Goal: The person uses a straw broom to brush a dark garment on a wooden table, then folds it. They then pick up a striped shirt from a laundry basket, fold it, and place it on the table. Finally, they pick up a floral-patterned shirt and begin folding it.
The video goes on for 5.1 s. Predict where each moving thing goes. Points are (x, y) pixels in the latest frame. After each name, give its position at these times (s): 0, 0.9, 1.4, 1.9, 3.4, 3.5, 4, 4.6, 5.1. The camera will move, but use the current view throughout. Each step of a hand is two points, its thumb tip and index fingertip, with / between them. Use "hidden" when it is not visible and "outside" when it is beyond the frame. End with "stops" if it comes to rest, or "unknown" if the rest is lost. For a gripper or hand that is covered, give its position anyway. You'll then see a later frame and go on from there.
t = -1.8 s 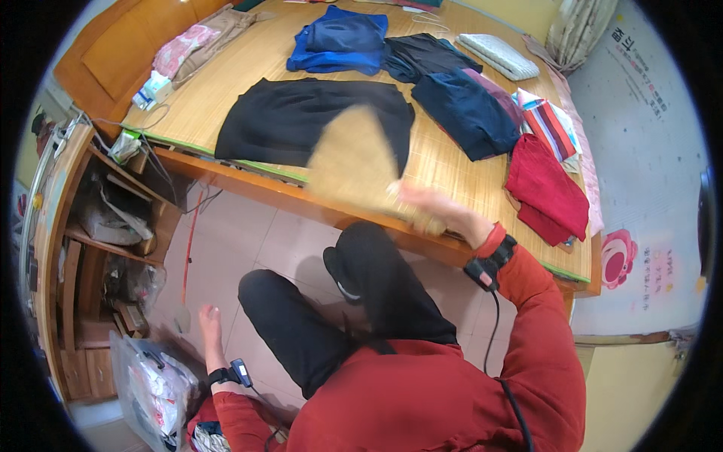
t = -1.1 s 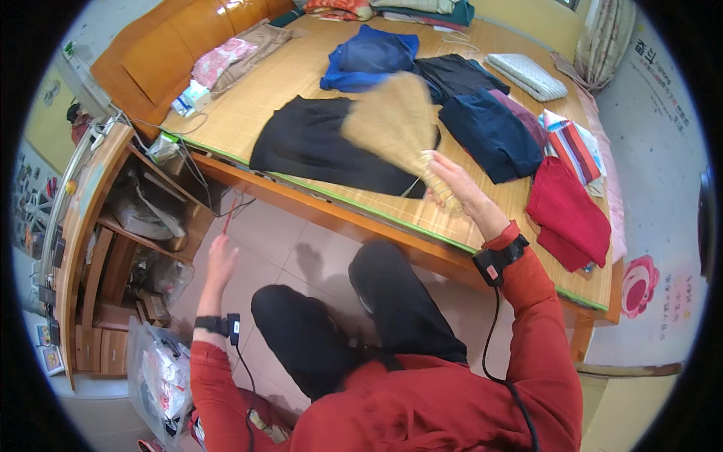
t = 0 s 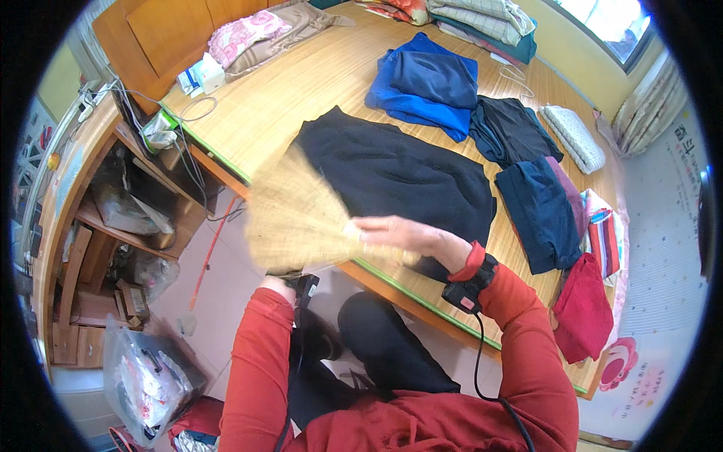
straw hand broom: (307, 224) (557, 241) (560, 234) stops
black garment: (395, 181) (395, 181) (392, 194) (390, 207) (433, 71) (431, 69) (428, 71) (372, 105) (366, 144)
stack of folded blue clothes: (426, 84) (426, 84) (426, 84) (426, 84) (426, 84) (426, 84) (383, 95) (282, 151) (282, 151)
left hand: (339, 213)/(320, 181) (315, 176)/(291, 148) (313, 151)/(299, 150) (312, 190)/(310, 186) (341, 183)/(340, 155) (340, 182)/(339, 154) (338, 182)/(339, 155) (334, 186)/(332, 167) (334, 183)/(334, 162)
right hand: (371, 232)/(358, 225) (561, 286)/(562, 274) (489, 251)/(491, 242) (473, 233)/(468, 221) (409, 93)/(422, 80) (405, 106)/(415, 88) (422, 108)/(419, 96) (337, 146)/(332, 126) (401, 79)/(402, 71)

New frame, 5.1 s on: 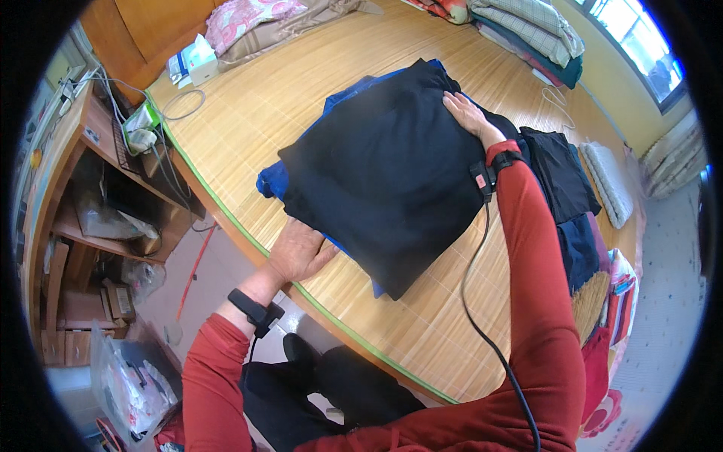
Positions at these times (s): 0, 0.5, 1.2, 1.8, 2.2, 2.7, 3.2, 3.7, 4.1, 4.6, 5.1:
straw hand broom: (591, 301) (591, 301) (591, 301) (580, 323) (558, 230) (556, 78) (528, 56) (460, 31) (524, 102) (535, 116) (455, 36)
black garment: (384, 175) (391, 170) (399, 171) stops
left hand: (339, 246)/(342, 213) (341, 252)/(345, 219) (330, 257)/(327, 236) (401, 234)/(354, 178) (396, 235)/(353, 180) (388, 235)/(352, 182) (385, 236)/(352, 185) (385, 237)/(351, 185) (389, 239)/(350, 187) (366, 224)/(319, 180) (372, 226)/(325, 184)
right hand: (442, 96)/(443, 83) (399, 141)/(408, 115) (545, 365)/(572, 333) (563, 379)/(576, 360) (563, 346)/(593, 307) (580, 157)/(595, 136) (531, 130)/(549, 121) (490, 111)/(508, 96) (533, 181)/(543, 170) (554, 218)/(554, 203) (477, 92)/(490, 78)

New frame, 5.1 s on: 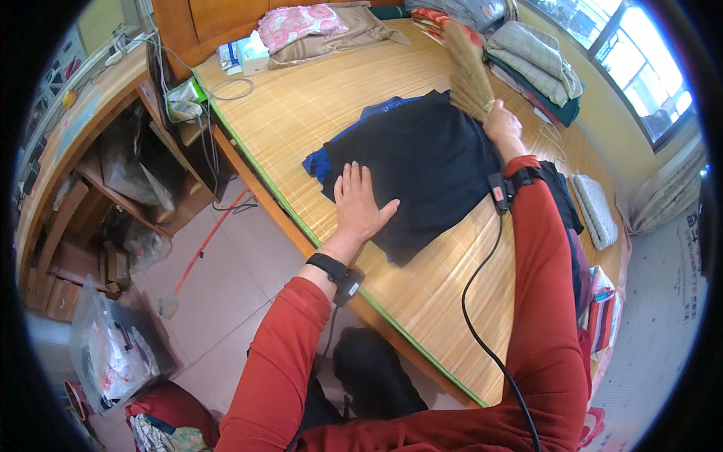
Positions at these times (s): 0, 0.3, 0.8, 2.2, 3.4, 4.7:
straw hand broom: (470, 73) (397, 102) (458, 84) (533, 197) (298, 349) (228, 407)
right hand: (481, 115)/(491, 107) (444, 130)/(451, 118) (481, 119)/(487, 112) (536, 279)/(548, 262) (425, 324)/(395, 298) (301, 441)/(282, 405)

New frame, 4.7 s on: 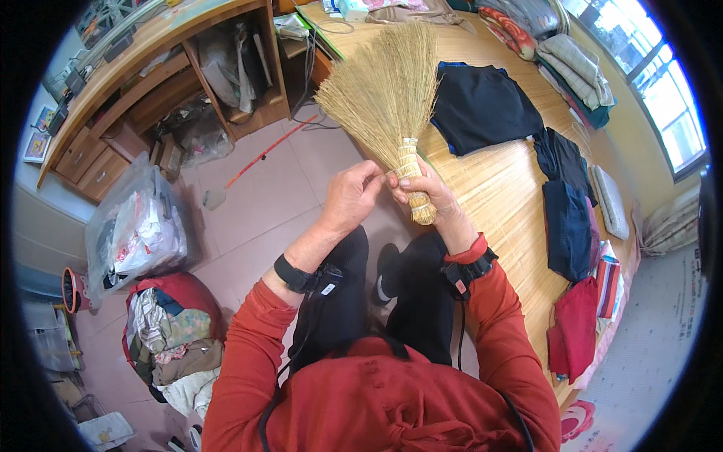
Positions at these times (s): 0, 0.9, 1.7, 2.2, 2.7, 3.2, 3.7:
straw hand broom: (386, 102) (379, 121) (361, 133) (427, 111) (495, 86) (471, 56) (454, 50)
left hand: (383, 180)/(379, 179) (362, 182)/(352, 164) (327, 124)/(339, 119) (285, 212)/(269, 199) (285, 227)/(277, 224) (297, 228)/(291, 227) (299, 234)/(292, 236)
right hand: (402, 182)/(390, 159) (410, 202)/(387, 194) (409, 183)/(388, 192) (449, 172)/(438, 171) (503, 131)/(513, 111) (490, 102)/(495, 80) (474, 94)/(478, 71)

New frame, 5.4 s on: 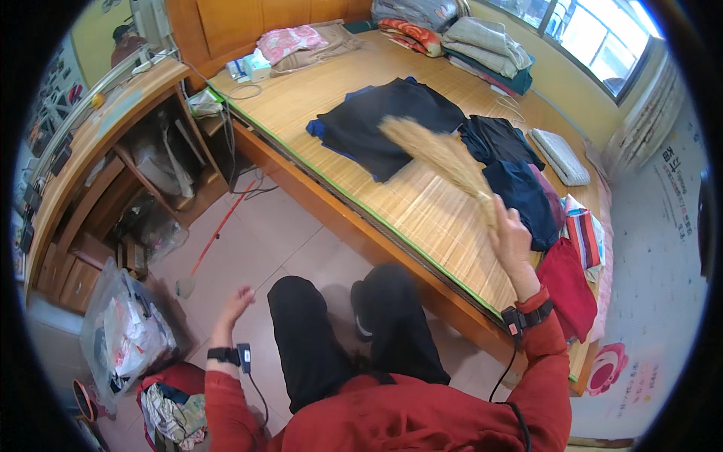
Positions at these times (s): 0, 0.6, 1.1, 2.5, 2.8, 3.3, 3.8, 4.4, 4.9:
straw hand broom: (446, 160) (441, 191) stops
black garment: (378, 124) (378, 124) (387, 126) (430, 106) stops
off-white garment: outside outside outside outside outside outside outside (241, 435) (244, 438)
left hand: (261, 287)/(255, 284) (353, 163)/(336, 144) (364, 136)/(345, 138) (366, 154)/(352, 141) (373, 151)/(362, 140) (245, 292)/(237, 298) (266, 420)/(264, 427) (262, 419)/(267, 434) (230, 433)/(233, 444)
right hand: (485, 231)/(490, 201) (419, 184)/(427, 152) (417, 129)/(415, 136) (375, 110)/(373, 100) (374, 132)/(373, 123) (377, 141)/(377, 131) (368, 154)/(372, 141) (316, 215)/(312, 210) (221, 312)/(214, 304)

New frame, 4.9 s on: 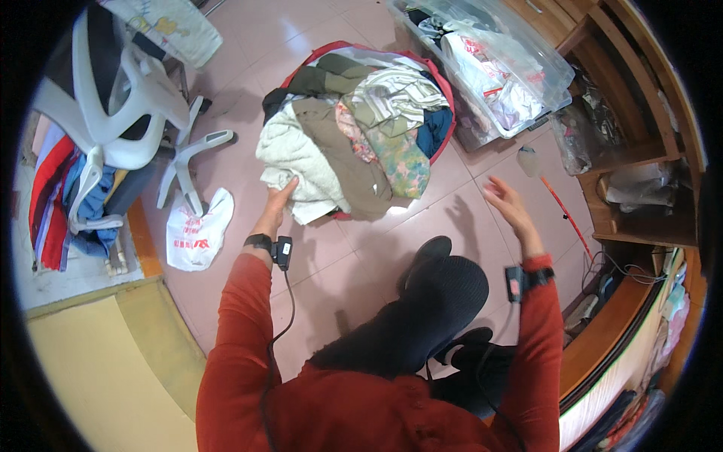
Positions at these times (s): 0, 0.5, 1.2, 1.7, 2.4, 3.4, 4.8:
red laundry bag of clothes: (361, 124) (362, 124) (374, 128) (372, 121) (376, 128) (506, 185) (557, 204)
off-white garment: (298, 164) (296, 162) (298, 157) (297, 150) (306, 152) (463, 182) (498, 174)
left hand: (301, 174)/(285, 166) (302, 173)/(296, 167) (302, 179)/(301, 162) (308, 165)/(312, 155) (313, 169)/(313, 167) (445, 197)/(457, 187) (468, 157)/(470, 154)
right hand: (484, 193)/(491, 176) (435, 156)/(436, 157) (454, 190)/(448, 192) (437, 176)/(442, 180) (451, 185)/(456, 195) (570, 268)/(574, 270) (513, 178)/(529, 179)

